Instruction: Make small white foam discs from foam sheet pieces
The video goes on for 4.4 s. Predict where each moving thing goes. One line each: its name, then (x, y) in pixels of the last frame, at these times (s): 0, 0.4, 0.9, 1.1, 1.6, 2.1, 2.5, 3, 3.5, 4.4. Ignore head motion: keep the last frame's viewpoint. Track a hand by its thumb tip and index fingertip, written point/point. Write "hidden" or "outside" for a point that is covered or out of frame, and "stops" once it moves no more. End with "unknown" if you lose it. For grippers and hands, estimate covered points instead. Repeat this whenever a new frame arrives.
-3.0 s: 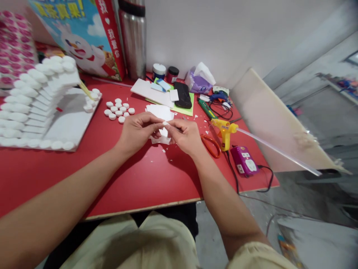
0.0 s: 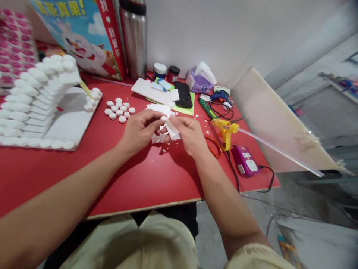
small white disc wrapped in a thin white sheet: (169, 126) (169, 124) (164, 118) (166, 119) (164, 121) (163, 124) (164, 123) (170, 125) (167, 122) (164, 120)
left hand: (165, 121)/(167, 120) (165, 121)/(167, 120) (165, 120)/(165, 118) (167, 121)/(166, 119) (169, 124)/(164, 123) (169, 128)/(166, 124) (167, 125)/(169, 124) (166, 122)/(168, 121) (166, 121)/(169, 122) (169, 122)/(167, 121)
right hand: (169, 113)/(164, 125) (168, 115)/(166, 124) (166, 120)/(164, 125) (167, 121)/(167, 128) (166, 123)/(162, 129) (164, 124)/(162, 130) (164, 123)/(163, 129) (176, 109)/(164, 123) (167, 117)/(166, 123) (167, 123)/(170, 128)

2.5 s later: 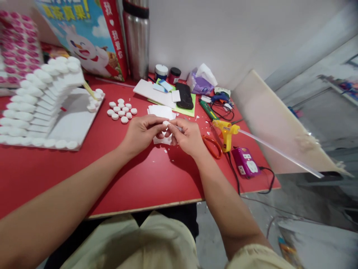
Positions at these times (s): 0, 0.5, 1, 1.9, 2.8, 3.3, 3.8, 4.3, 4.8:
right hand: (166, 123)/(164, 130) (177, 110)/(166, 124) (169, 118)/(167, 124) (168, 123)/(172, 128) (167, 125)/(168, 129) (177, 108)/(166, 121) (172, 115)/(169, 122) (167, 120)/(166, 125) (170, 124)/(166, 130)

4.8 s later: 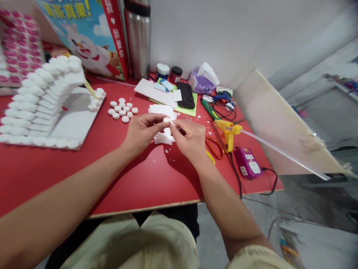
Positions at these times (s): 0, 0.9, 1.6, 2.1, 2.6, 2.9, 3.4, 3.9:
left hand: (172, 123)/(169, 120) (173, 130)/(165, 124) (172, 129)/(165, 126) (170, 132)/(168, 129) (167, 120)/(162, 125) (164, 123)/(161, 127) (172, 125)/(170, 125) (171, 124)/(166, 124)
right hand: (171, 124)/(167, 130) (171, 129)/(165, 132) (169, 127)/(166, 134) (168, 128)/(169, 137) (167, 129)/(172, 122) (166, 130)/(169, 123) (172, 124)/(173, 127) (224, 136)/(221, 137)

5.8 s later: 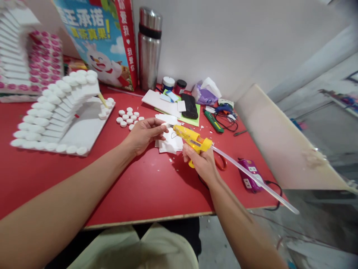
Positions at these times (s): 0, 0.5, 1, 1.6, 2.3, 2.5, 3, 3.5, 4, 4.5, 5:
yellow hot glue gun: (194, 140) (193, 140) (194, 140) (194, 141) (198, 140) (194, 141) (196, 141) (193, 141) (193, 142) (191, 142) (222, 134)
right hand: (184, 143)/(186, 158) (183, 144)/(186, 159) (184, 143)/(187, 158) (183, 144)/(187, 160) (187, 143)/(186, 156) (184, 144)/(183, 156) (185, 144)/(186, 159) (182, 146)/(184, 159) (182, 145)/(184, 159) (182, 145)/(183, 157) (212, 136)/(213, 142)

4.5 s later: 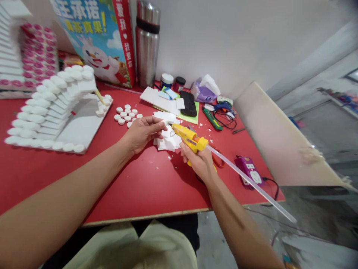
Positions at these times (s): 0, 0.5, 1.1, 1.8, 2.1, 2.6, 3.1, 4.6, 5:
yellow hot glue gun: (190, 139) (221, 132) (229, 139) stops
left hand: (170, 124)/(164, 125) (169, 123)/(164, 125) (171, 125)/(167, 127) (170, 123)/(165, 126) (170, 124)/(166, 126) (171, 125)/(166, 127) (173, 126)/(165, 129) (175, 132)/(159, 128) (173, 132)/(158, 127)
right hand: (180, 142)/(182, 155) (210, 134)/(212, 140) (221, 138)/(222, 142) (176, 126)/(174, 122) (171, 129)/(170, 123) (171, 130)/(168, 124) (173, 131)/(167, 125) (172, 136)/(161, 121) (173, 137)/(161, 120)

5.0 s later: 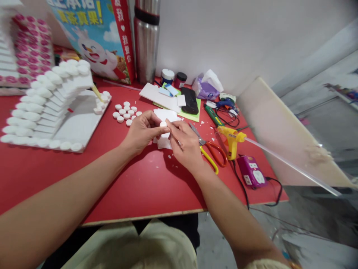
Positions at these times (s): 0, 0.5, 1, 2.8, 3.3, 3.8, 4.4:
small white disc wrapped in a thin white sheet: (163, 124) (163, 121) (165, 120) (171, 127) (171, 126) (172, 128) (172, 129)
yellow hot glue gun: (232, 137) (232, 137) (232, 137) hidden (220, 138) (203, 141) (203, 140)
left hand: (174, 130)/(158, 125) (170, 123)/(159, 120) (169, 120)/(165, 120) (173, 127)/(172, 129) (173, 126)/(172, 127) (176, 129)/(172, 129) (175, 128)/(171, 131)

